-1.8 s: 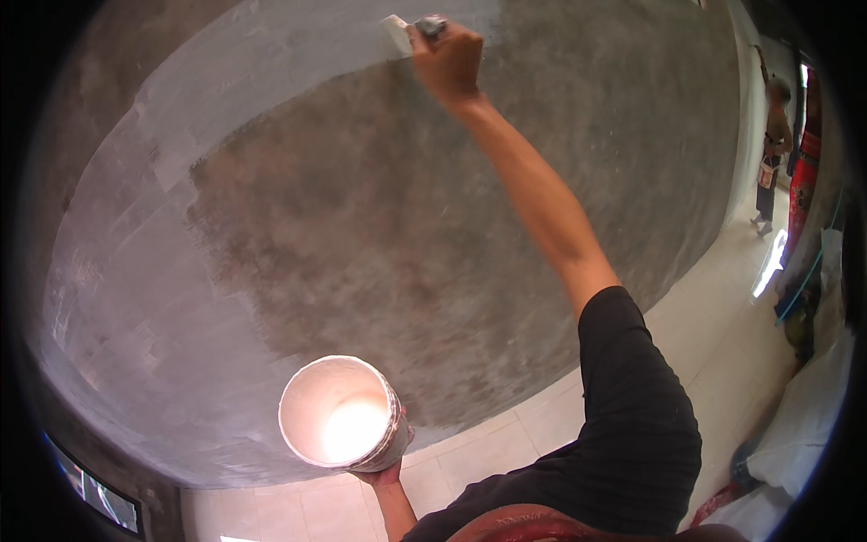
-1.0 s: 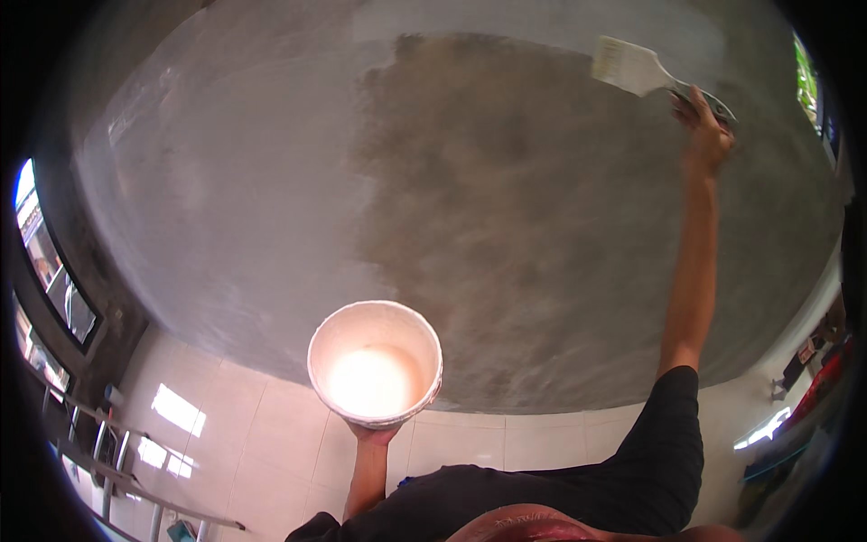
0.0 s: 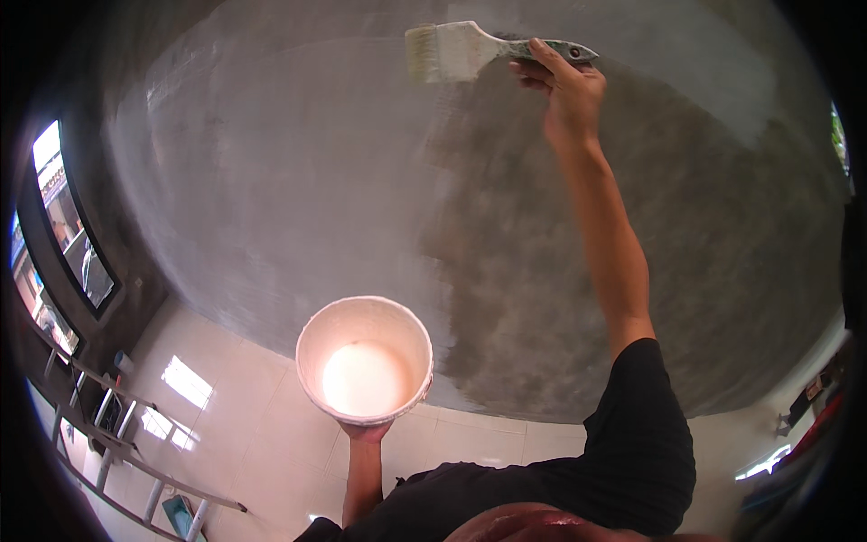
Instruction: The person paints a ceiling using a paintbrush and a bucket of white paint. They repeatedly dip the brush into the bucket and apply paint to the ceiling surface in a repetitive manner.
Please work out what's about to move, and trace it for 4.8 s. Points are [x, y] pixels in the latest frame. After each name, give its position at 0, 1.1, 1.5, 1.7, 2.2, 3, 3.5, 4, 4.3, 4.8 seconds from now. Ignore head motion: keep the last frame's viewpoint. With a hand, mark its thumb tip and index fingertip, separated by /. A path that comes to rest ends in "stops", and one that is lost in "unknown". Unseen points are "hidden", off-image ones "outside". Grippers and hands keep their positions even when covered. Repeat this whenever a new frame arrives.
white paint bucket: [364, 360] [357, 373] [345, 382] [339, 381] [347, 376] [350, 372] [387, 364] [415, 352] [424, 347] [425, 343]
wide paintbrush: [485, 50] [359, 360] [336, 376] [333, 378] [332, 355] [374, 338] [430, 321] [451, 312] [493, 295] [471, 330]
left hand: [330, 383]/[367, 355] [316, 414]/[341, 380] [302, 424]/[324, 388] [299, 426]/[319, 389] [299, 426]/[321, 386] [321, 397]/[355, 367] [344, 386]/[393, 359] [352, 382]/[399, 353] [362, 374]/[407, 349] [385, 365]/[429, 349]
right hand: [536, 40]/[530, 43] [364, 360]/[368, 344] [344, 377]/[346, 360] [339, 377]/[340, 359] [362, 357]/[342, 351] [386, 335]/[385, 326] [444, 336]/[439, 312] [466, 326]/[460, 307] [508, 311]/[505, 289] [487, 325]/[484, 313]

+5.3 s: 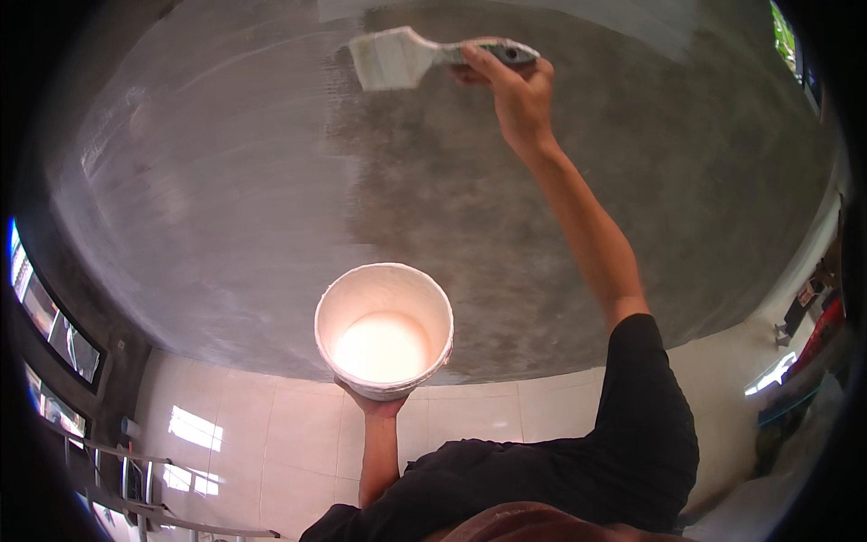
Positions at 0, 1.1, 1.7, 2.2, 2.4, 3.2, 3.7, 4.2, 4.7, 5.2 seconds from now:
white paint bucket: [385, 331] [363, 332] [342, 332] [370, 335] [374, 337] [355, 318] [369, 308] [377, 305] [369, 320] [381, 323]
wide paintbrush: [431, 57] [584, 23] [373, 16] [660, 54] [627, 32] [644, 41] [573, 14] [657, 58] [651, 42] [364, 272]
left hand: [336, 358]/[372, 328] [326, 356]/[365, 330] [316, 354]/[357, 328] [347, 352]/[391, 324] [349, 355]/[393, 327] [334, 339]/[372, 312] [344, 329]/[381, 305] [354, 322]/[390, 296] [333, 339]/[384, 310] [319, 358]/[361, 327]
right hand: [470, 50]/[464, 50] [587, 16]/[593, 25] [378, 9]/[386, 21] [673, 46]/[677, 59] [621, 25]/[627, 39] [667, 42]/[669, 52] [567, 13]/[572, 23] [676, 58]/[676, 67] [699, 58]/[690, 50] [371, 260]/[397, 253]

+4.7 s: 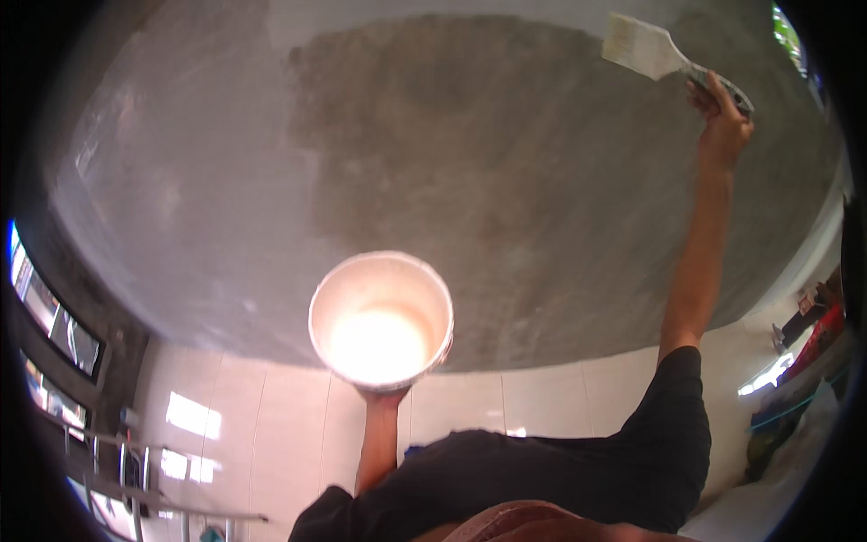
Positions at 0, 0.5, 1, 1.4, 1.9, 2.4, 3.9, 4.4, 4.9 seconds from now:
white paint bucket: [381, 321] [391, 322] [382, 326] [382, 325] [374, 317] [374, 334] [358, 324] [368, 320] [366, 322]
wide paintbrush: [669, 60] [386, 290] [374, 312] [362, 283] [367, 304] [372, 281] [377, 262] [394, 262] [359, 290]
left hand: [346, 339]/[395, 311] [331, 357]/[372, 326] [322, 355]/[360, 324] [319, 358]/[354, 326] [317, 358]/[356, 329] [327, 364]/[359, 338] [330, 350]/[365, 328] [315, 357]/[353, 325] [310, 357]/[344, 324]
right hand: [716, 81]/[707, 71] [394, 280]/[418, 272] [378, 314]/[384, 294] [379, 292]/[366, 275] [379, 292]/[381, 284] [391, 287]/[378, 275] [387, 276]/[383, 257] [403, 275]/[398, 255] [380, 274]/[378, 267]

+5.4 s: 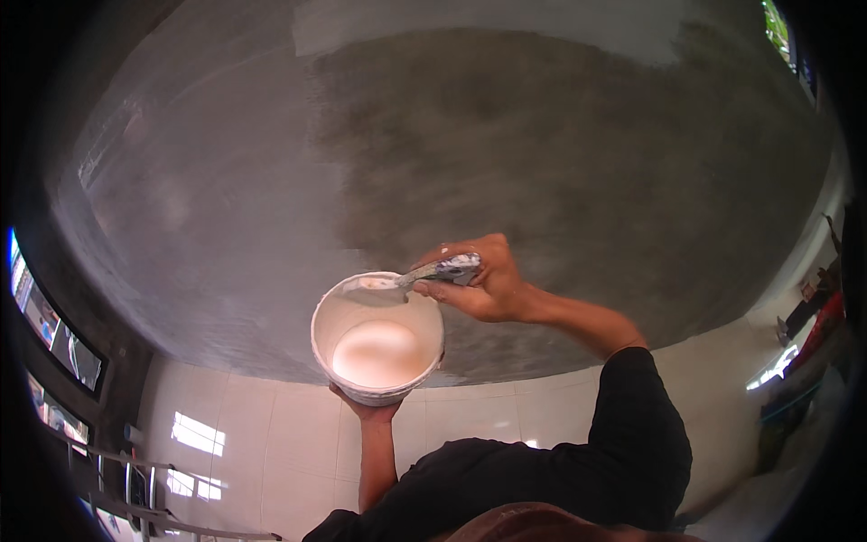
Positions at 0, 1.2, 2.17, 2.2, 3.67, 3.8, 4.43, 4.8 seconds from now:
white paint bucket: [377, 337] [350, 350] [323, 361] [323, 362] [333, 329] [339, 329] [340, 334] [342, 346]
wide paintbrush: [405, 282] [338, 51] [336, 63] [327, 66] [578, 41] [631, 66] [466, 35] [359, 117]
left hand: [327, 370]/[367, 335] [307, 380]/[334, 347] [292, 384]/[329, 353] [292, 385]/[329, 354] [311, 347]/[356, 321] [323, 350]/[376, 331] [315, 355]/[353, 327] [308, 371]/[348, 337]
right hand: [424, 289]/[420, 275] [358, 43]/[362, 45] [338, 72]/[345, 69] [325, 75]/[333, 72] [602, 45]/[602, 57] [652, 68]/[653, 79] [468, 43]/[476, 44] [386, 97]/[389, 101]

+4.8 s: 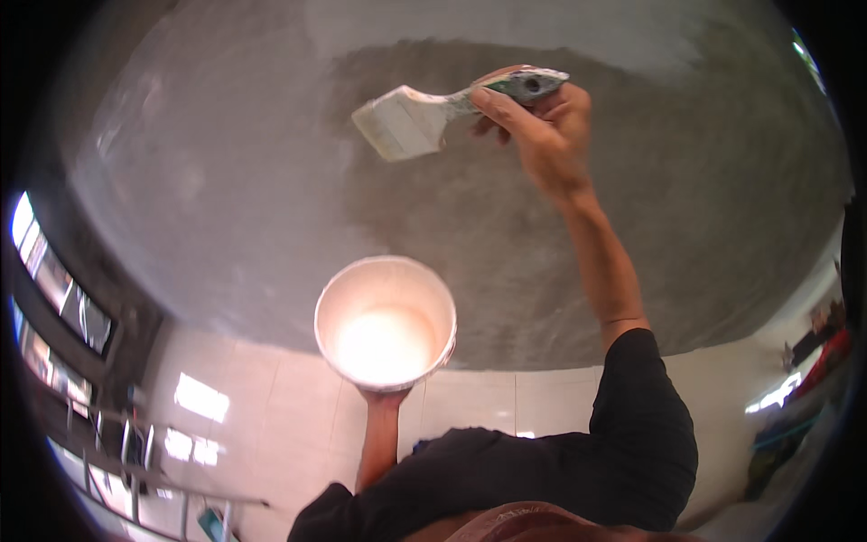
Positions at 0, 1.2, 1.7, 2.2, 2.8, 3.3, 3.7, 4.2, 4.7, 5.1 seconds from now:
white paint bucket: [385, 322] [355, 332] [359, 324] [367, 318] [362, 316] [366, 315] [361, 320] [341, 329] [319, 344] [302, 356]
wide paintbrush: [447, 110] [339, 319] [325, 289] [346, 309] [352, 259] [349, 302] [344, 272] [320, 331] [278, 300] [264, 360]
left hand: [348, 345]/[391, 314] [298, 373]/[321, 338] [303, 373]/[331, 334] [308, 365]/[338, 326] [308, 364]/[340, 325] [308, 361]/[341, 326] [302, 364]/[336, 324] [286, 382]/[317, 338] [272, 403]/[294, 354] [263, 422]/[280, 372]
right hand: [477, 96]/[477, 99] [343, 319]/[345, 303] [347, 292]/[333, 280] [355, 281]/[360, 282] [372, 269]/[364, 254] [363, 273]/[368, 274] [366, 280]/[354, 266] [329, 305]/[333, 300] [297, 297]/[288, 286] [269, 334]/[266, 325]

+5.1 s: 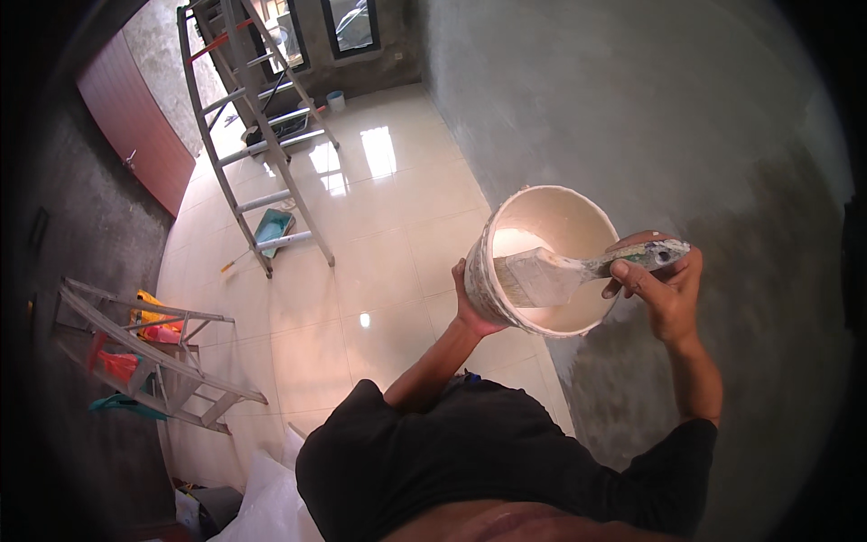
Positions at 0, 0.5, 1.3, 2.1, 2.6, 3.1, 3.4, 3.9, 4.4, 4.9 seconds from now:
white paint bucket: [545, 262] [515, 241] [539, 226] [576, 272] [576, 263] [561, 223] [573, 220] [560, 201] [556, 192] [571, 195]
wide paintbrush: [583, 270] [574, 191] [621, 206] [656, 267] [768, 205] [801, 157] hidden [768, 105] [840, 254] hidden
left hand: [456, 257]/[511, 245] [434, 241]/[480, 225] [502, 228]/[544, 237] [509, 245]/[561, 265] [527, 231]/[566, 250] [529, 211]/[552, 231] [541, 208]/[571, 229] [536, 190]/[570, 214] [537, 185]/[572, 208] [549, 185]/[585, 210]
right hand: [617, 267]/[616, 254] [588, 211]/[590, 192] [620, 233]/[631, 220] [656, 284]/[665, 274] [783, 235]/[783, 232] [811, 171]/[811, 182] unknown

